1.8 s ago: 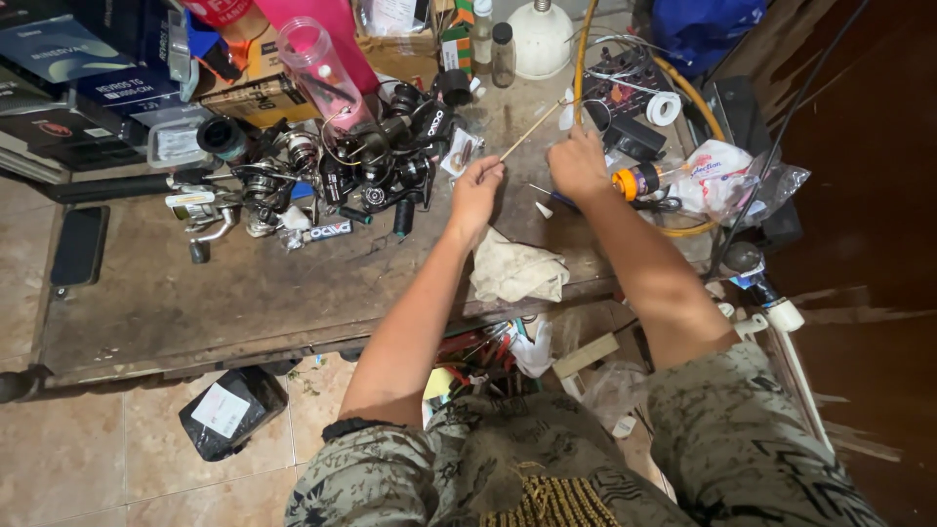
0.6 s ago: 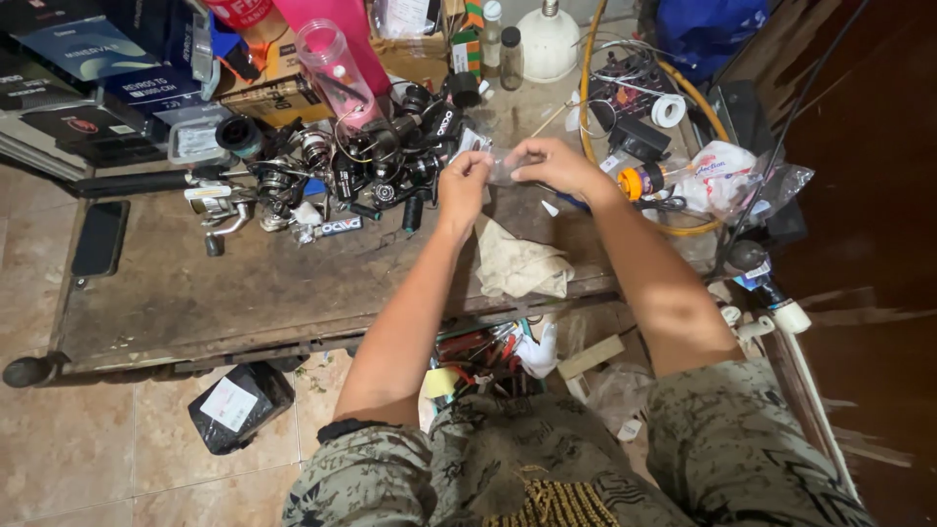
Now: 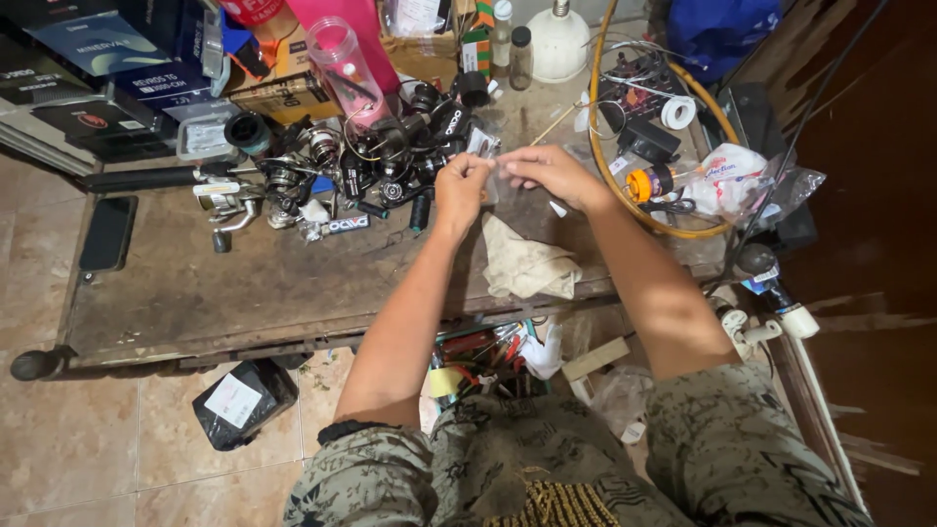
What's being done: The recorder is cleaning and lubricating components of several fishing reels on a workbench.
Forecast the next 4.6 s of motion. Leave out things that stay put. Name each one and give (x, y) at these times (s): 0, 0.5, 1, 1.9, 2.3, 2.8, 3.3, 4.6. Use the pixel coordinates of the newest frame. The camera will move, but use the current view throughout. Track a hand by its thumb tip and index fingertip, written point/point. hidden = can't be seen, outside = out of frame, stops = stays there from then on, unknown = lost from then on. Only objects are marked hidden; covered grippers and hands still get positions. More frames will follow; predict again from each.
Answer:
small clear plastic pouch: (498, 177) (476, 194) (425, 240) (352, 360) (317, 415) stops
blue-handled screwdriver: (573, 194) (573, 194) (573, 194) (573, 194) (561, 163) (567, 168) (483, 181) (375, 226)
left hand: (489, 163)/(490, 169) (454, 173)/(463, 174) (400, 224)/(409, 221) (414, 225)/(424, 229) (471, 191)/(482, 195) (478, 189)/(488, 191) (447, 198)/(456, 197) (358, 231)/(360, 219)
right hand: (510, 171)/(498, 165) (483, 187)/(482, 180) (433, 238)/(426, 234) (443, 253)/(433, 247) (541, 173)/(538, 163) (579, 175)/(574, 169) (493, 186)/(484, 167) (400, 221)/(386, 213)

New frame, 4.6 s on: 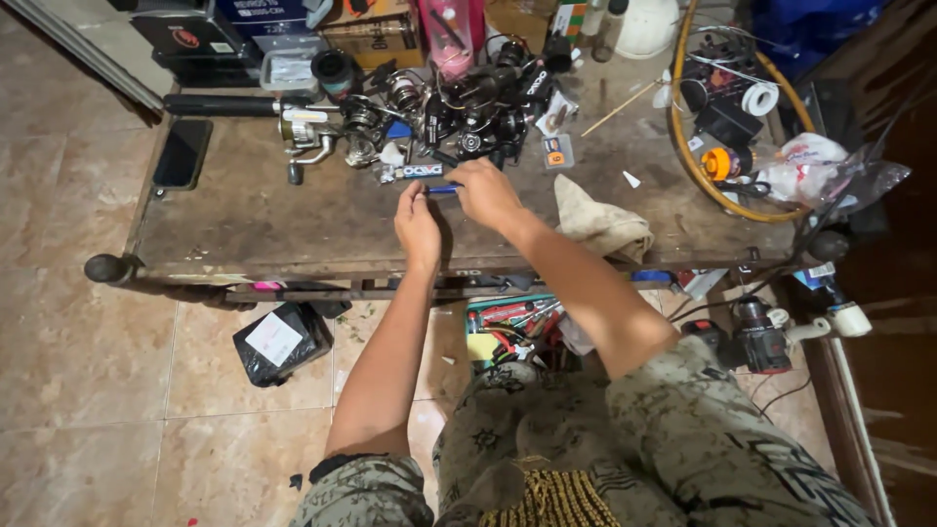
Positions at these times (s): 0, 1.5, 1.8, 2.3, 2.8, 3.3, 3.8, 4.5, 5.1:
thin wooden stick: (618, 108) (595, 93) (588, 105) (438, 148) (435, 183) (440, 175) stops
small white nozzle cap: (631, 179) (631, 179) (631, 179) (631, 179) (631, 179) (623, 165) (524, 193) hidden hidden
beige cloth rag: (600, 222) (600, 222) (600, 222) (600, 222) (600, 222) (600, 222) (600, 222) (573, 209) (632, 136)
left hand: (417, 194)/(419, 182) (521, 164)/(525, 155) (502, 175)/(504, 166) (446, 182)/(431, 169) (457, 186)/(446, 175) (518, 174)/(508, 160) (467, 158)/(464, 145) (523, 174)/(529, 167) (579, 149)/(584, 140)
right hand: (462, 188)/(449, 178) (593, 148)/(586, 142) (607, 143)/(604, 123) (502, 165)/(484, 151) (493, 178)/(479, 166) (617, 175)/(615, 157) (522, 196)/(515, 185) (584, 238)/(564, 191) (638, 160)/(635, 124)

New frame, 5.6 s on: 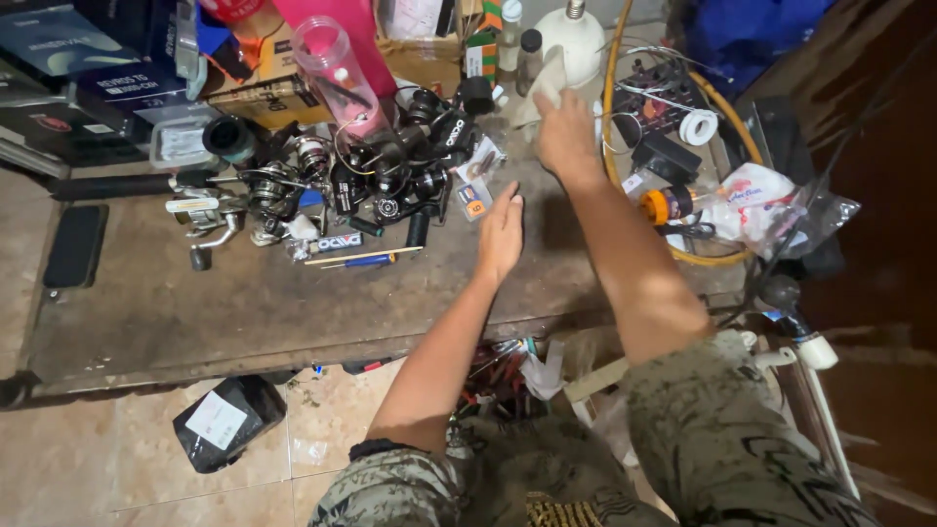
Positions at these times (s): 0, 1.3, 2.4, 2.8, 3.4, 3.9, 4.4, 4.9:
beige cloth rag: (543, 91) (555, 159) (545, 151) (553, 128) (534, 200) (549, 138) (549, 228) (495, 310)
left hand: (515, 198)/(514, 183) (495, 209)/(496, 191) (481, 218)/(483, 204) (501, 218)/(505, 202) (497, 216)/(497, 201) (482, 228)/(483, 213) (489, 247)/(492, 234) (462, 265)/(467, 249)
right hand: (548, 121)/(536, 95) (519, 198)/(515, 186) (550, 179)/(539, 158) (578, 158)/(565, 134) (530, 243)/(516, 219) (568, 147)/(552, 121) (543, 247)/(540, 215) (506, 297)/(483, 281)

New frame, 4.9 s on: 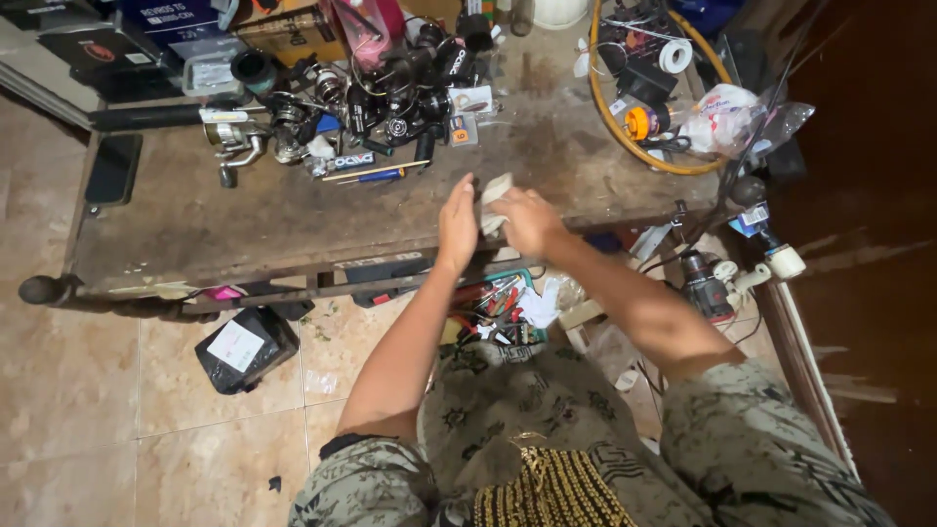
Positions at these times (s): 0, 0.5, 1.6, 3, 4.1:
beige cloth rag: (496, 203) (490, 175) (490, 211) stops
curved yellow hose: (668, 167) (668, 167) (665, 168) (622, 194) (619, 195)
plastic bag of white cotton: (732, 120) (732, 120) (732, 120) (732, 120) (746, 38)
left hand: (466, 186)/(471, 175) (441, 194)/(447, 183) (488, 170)/(493, 159) (538, 152)/(544, 142) (555, 111)/(564, 98)
right hand: (508, 219)/(487, 204) (502, 200)/(484, 187) (636, 168)/(649, 148) (594, 177)/(592, 157) (690, 102)/(700, 64)

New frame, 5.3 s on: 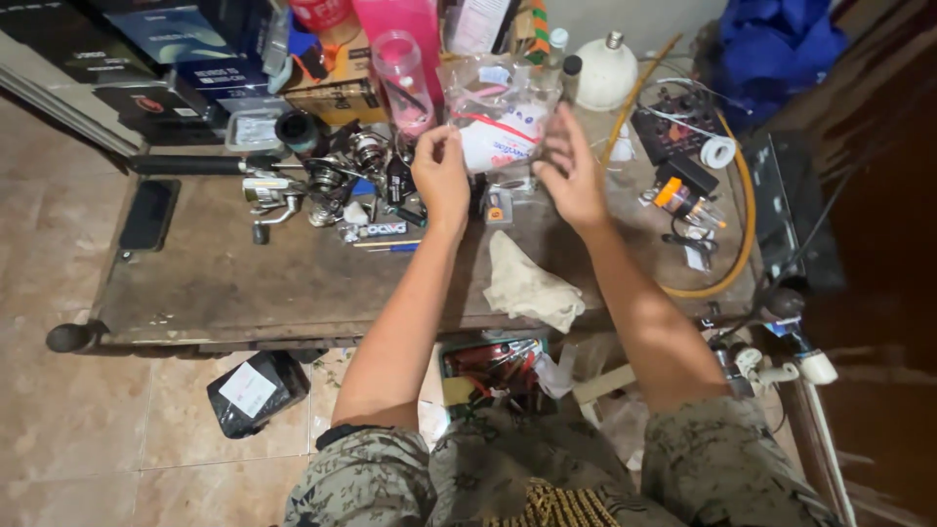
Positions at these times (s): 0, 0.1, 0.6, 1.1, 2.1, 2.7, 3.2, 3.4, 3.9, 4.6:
curved yellow hose: (688, 294) (688, 294) (688, 294) (688, 294) (688, 294) (688, 294) (688, 294) (688, 294) (677, 276) (683, 268)
plastic bag of white cotton: (496, 120) (482, 119) (406, 40) outside stops
left hand: (455, 134)/(456, 133) (436, 125)/(436, 124) (354, 63)/(344, 46) outside (366, 31)/(360, 13) (493, 109)/(495, 86) (558, 152)/(560, 143) (571, 161)/(572, 152) (611, 180)/(607, 173) (614, 183)/(608, 166)
right hand: (536, 168)/(562, 108) (513, 164)/(530, 119) (446, 77)/(456, 35) outside (435, 13)/outside (546, 99)/(549, 76) (647, 163)/(647, 145) (600, 171)/(614, 154) (697, 156)/(703, 140) (761, 206)/(769, 180)

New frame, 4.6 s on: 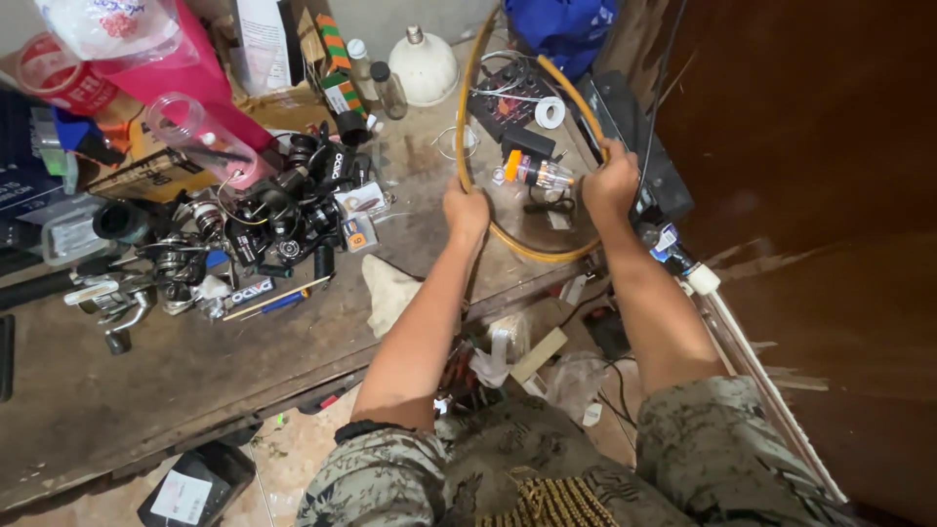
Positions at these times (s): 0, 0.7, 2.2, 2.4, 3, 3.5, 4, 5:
curved yellow hose: (548, 258) (548, 249) (696, 218) (710, 218) (689, 147) (705, 172) (684, 198) (684, 198)
orange-capped screwdriver bit set: (534, 171) (534, 171) (534, 171) (534, 171) (534, 171) (534, 171) (519, 169) (492, 164)
left hand: (473, 186)/(463, 172) (469, 164)/(456, 142) (689, 174)/(677, 121) (728, 178)/(711, 118) (683, 140)/(683, 123) (609, 179)/(615, 163) (478, 193)/(477, 179) (407, 210)/(406, 200)
right hand: (607, 167)/(604, 141) (573, 125)/(575, 90) (719, 144)/(736, 107) (710, 163)/(718, 134) (702, 153)/(703, 128) (698, 159)/(724, 129) (540, 184)/(544, 146) (497, 172)/(502, 138)

